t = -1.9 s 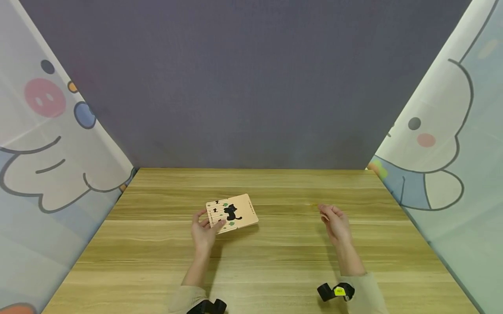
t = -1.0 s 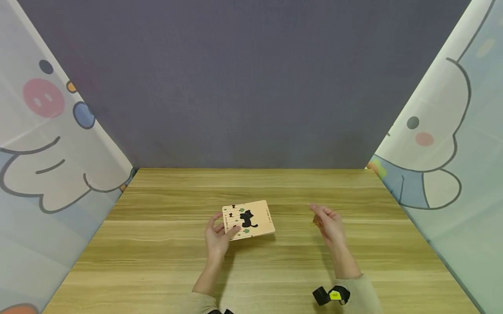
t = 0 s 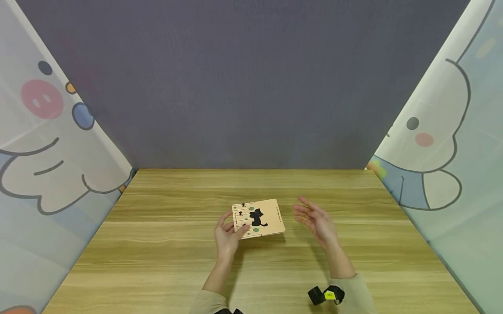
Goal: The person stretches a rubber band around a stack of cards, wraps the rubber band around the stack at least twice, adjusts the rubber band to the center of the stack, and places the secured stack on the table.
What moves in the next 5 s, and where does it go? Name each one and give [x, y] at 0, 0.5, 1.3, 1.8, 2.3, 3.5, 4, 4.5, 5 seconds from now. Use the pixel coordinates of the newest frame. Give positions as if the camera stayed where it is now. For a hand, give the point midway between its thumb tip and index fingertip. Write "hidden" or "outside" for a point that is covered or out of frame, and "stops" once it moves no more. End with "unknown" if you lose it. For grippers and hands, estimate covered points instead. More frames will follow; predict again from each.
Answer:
stack of beige cards with black cat picture: [258, 219] [259, 218] [260, 214] [264, 214] [266, 220] [271, 234] [270, 236] [270, 241] [270, 241]
yellow rubber band: [305, 215] [301, 217] [293, 219] [290, 217] [287, 220] [290, 220] [292, 224] [295, 232] [292, 240]
left hand: [239, 222] [239, 221] [241, 217] [244, 217] [247, 220] [251, 231] [250, 233] stops
right hand: [306, 207] [300, 210] [293, 218] [288, 216] [287, 212] [290, 184] [283, 189] [288, 210] [294, 215]

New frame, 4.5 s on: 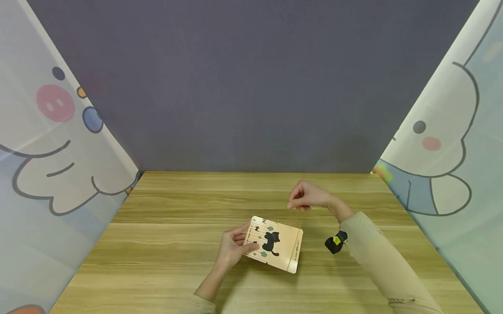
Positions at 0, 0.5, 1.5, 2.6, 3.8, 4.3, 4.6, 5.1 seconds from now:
stack of beige cards with black cat picture: [273, 244] [273, 244] [268, 237] [263, 223] [265, 224] [270, 220] [272, 218] [267, 213]
yellow rubber band: [298, 235] [295, 244] [286, 234] [283, 219] [285, 219] [289, 217] [292, 217] [286, 212]
left hand: [254, 239] [254, 238] [248, 233] [241, 225] [242, 228] [247, 223] [250, 219] [245, 215]
right hand: [291, 212] [298, 218] [289, 225] [280, 222] [283, 230] [295, 223] [302, 223] [296, 229]

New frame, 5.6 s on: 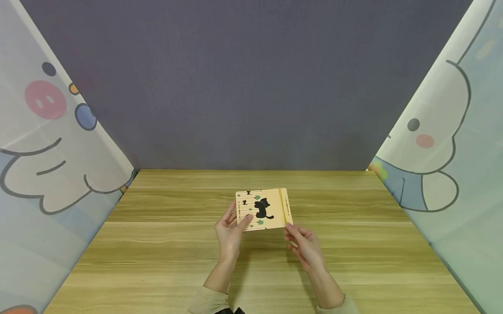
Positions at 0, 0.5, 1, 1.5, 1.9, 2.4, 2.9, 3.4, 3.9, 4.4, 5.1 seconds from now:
stack of beige cards with black cat picture: [263, 209] [265, 212] [263, 210] [266, 211] [266, 212] [263, 213] [262, 216] [264, 218] [264, 218] [264, 218] [268, 219]
yellow rubber band: [282, 207] [282, 210] [280, 209] [282, 210] [281, 211] [277, 212] [278, 216] [279, 218] stops
left hand: [242, 211] [244, 212] [243, 210] [246, 213] [245, 213] [241, 213] [241, 217] [242, 219] [242, 218] [243, 219] [248, 220]
right hand: [286, 232] [277, 235] [283, 232] [278, 234] [273, 236] [285, 238] [292, 216] [284, 202] [280, 203] [279, 204] [276, 206]

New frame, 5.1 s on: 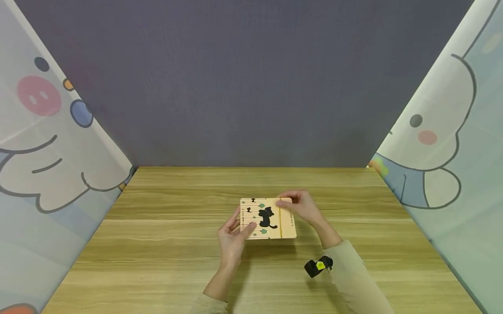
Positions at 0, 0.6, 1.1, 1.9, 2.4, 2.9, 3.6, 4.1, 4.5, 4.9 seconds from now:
right hand: [276, 205] [284, 198] [282, 200] [280, 202] [280, 204] [276, 205] [278, 203] [275, 207] [275, 207] [280, 198]

